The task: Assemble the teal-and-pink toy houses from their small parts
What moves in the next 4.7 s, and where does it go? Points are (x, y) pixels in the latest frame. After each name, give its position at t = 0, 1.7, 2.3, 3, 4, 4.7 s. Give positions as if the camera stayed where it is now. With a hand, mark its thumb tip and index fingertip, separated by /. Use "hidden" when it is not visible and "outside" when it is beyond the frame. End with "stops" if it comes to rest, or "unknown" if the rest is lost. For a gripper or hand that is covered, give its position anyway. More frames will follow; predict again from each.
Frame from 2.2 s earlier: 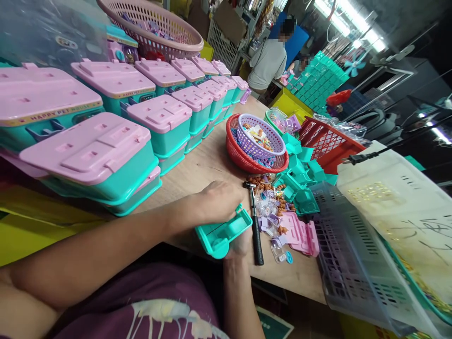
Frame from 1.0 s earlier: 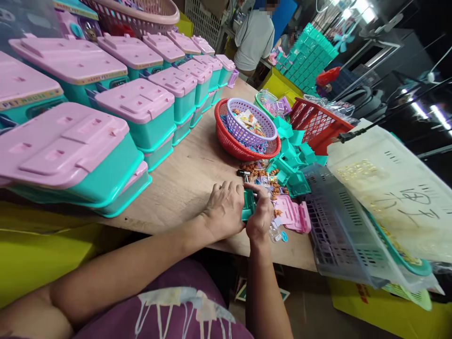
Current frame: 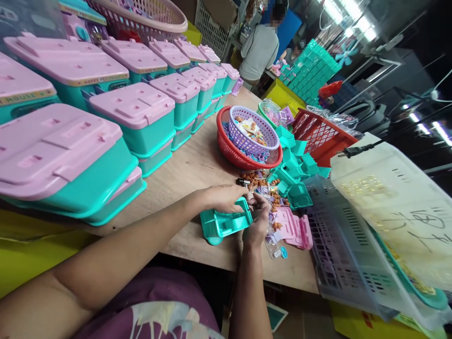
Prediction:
teal toy house body: (226, 221) (223, 228) (228, 219) (225, 210) (230, 206) (220, 208)
left hand: (242, 210)/(247, 202) (224, 238)/(220, 208) (226, 231)/(221, 210) (224, 229)/(225, 189) (228, 226)/(222, 182) (228, 208)/(220, 183)
right hand: (270, 205)/(256, 195) (249, 209)/(227, 194) (249, 205)/(226, 201) (264, 211)/(255, 194) (263, 193)/(236, 178) (248, 193)/(243, 177)

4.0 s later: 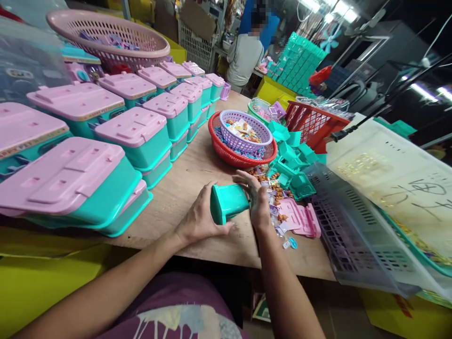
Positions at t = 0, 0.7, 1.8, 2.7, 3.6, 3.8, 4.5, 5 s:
teal toy house body: (230, 202) (221, 206) (224, 196) (226, 194) (223, 188) (226, 195) (228, 190) (207, 177)
small black-handled hammer: hidden hidden (270, 197) (263, 222) (261, 213) (261, 216) (239, 221) (228, 229)
left hand: (231, 221)/(220, 182) (228, 205)/(219, 183) (215, 198)/(222, 192) (219, 195)/(224, 192) (220, 167)/(220, 169) (223, 178)/(221, 179) (220, 205)/(223, 197) (208, 190)/(207, 186)
right hand: (257, 186)/(231, 176) (242, 187)/(236, 174) (271, 216)/(272, 204) (269, 254)/(273, 233) (266, 244)/(268, 221) (269, 251)/(273, 227) (254, 245)/(250, 223) (251, 245)/(248, 233)

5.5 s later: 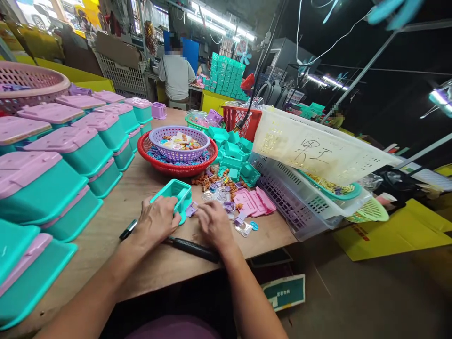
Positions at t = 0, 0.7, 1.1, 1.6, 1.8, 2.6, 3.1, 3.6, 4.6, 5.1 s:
small purple hinge piece: hidden hidden hidden hidden (229, 178) (185, 212) (174, 210) (171, 209) (172, 206) (167, 206)
left hand: (175, 210)/(174, 208) (224, 197)/(222, 200) (232, 189)/(229, 184) (231, 189)/(227, 185) (226, 185)/(227, 173) (173, 217)/(171, 212) (167, 215)/(163, 217) (164, 215)/(162, 218) (169, 216)/(159, 218) (167, 217)/(158, 222)
right hand: (199, 213)/(198, 203) (239, 201)/(236, 202) (230, 190)/(228, 191) (227, 188)/(227, 191) (227, 180)/(226, 181) (184, 213)/(183, 216) (174, 211)/(171, 212) (174, 213)/(168, 204) (173, 208)/(173, 210) (170, 208)/(167, 211)

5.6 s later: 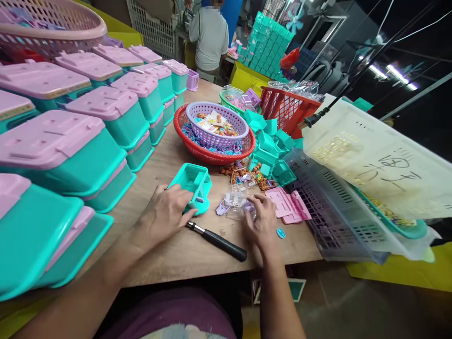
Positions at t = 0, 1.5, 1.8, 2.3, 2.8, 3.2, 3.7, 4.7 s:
teal toy house body: (191, 186) (195, 209) (201, 208) (210, 212) (209, 216) (208, 217) (205, 217) (203, 217)
small purple hinge piece: hidden (199, 224) (203, 224) (210, 222) (212, 232) (211, 231) (213, 233) hidden
small purple toy door: (223, 207) (228, 222) (230, 219) (217, 231) (221, 239) (221, 242) (221, 241) (214, 242)
left hand: (197, 209)/(191, 209) (200, 227)/(194, 228) (209, 231)/(201, 234) (207, 225)/(202, 240) (206, 235)/(205, 245) (205, 235)/(204, 248) (209, 235)/(204, 251) (210, 240)/(204, 255)
right hand: (244, 208)/(244, 198) (229, 225)/(227, 217) (231, 226)/(231, 217) (217, 242)/(223, 226) (219, 247)/(225, 233) (221, 248)/(223, 234) (224, 247)/(221, 233) (221, 248)/(219, 234)

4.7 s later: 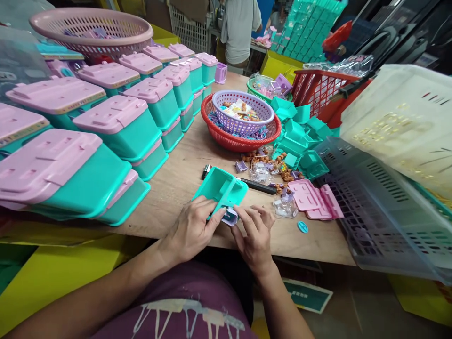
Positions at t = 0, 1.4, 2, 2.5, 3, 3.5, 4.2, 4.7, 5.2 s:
teal toy house body: (221, 191) (222, 184) (230, 187) (232, 189) (228, 185) (221, 182) (226, 198) stops
small purple toy door: (230, 217) (231, 205) (240, 210) (239, 212) (227, 205) (214, 194) (221, 214) stops
left hand: (225, 211)/(219, 224) (226, 199)/(222, 212) (231, 205)/(225, 216) (232, 208)/(227, 215) (229, 213)/(221, 208) (221, 193)/(212, 204) (222, 223)/(221, 178) (225, 216)/(221, 178) (221, 220)/(221, 179)
right hand: (235, 223)/(235, 209) (233, 213)/(235, 200) (237, 217)/(240, 205) (234, 219)/(238, 209) (225, 215)/(230, 206) (215, 204)/(223, 193) (225, 219)/(223, 200) stops

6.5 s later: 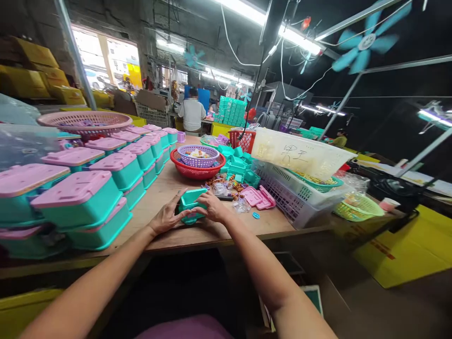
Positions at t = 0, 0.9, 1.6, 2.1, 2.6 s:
left hand: (190, 210)/(186, 187) (194, 214)/(188, 190) (185, 207)/(185, 192) (191, 171)/(196, 170) (206, 169)/(204, 168)
right hand: (191, 212)/(196, 207) (215, 194)/(216, 187) (206, 202)/(202, 196) (211, 176)/(207, 174) (204, 162)/(203, 159)

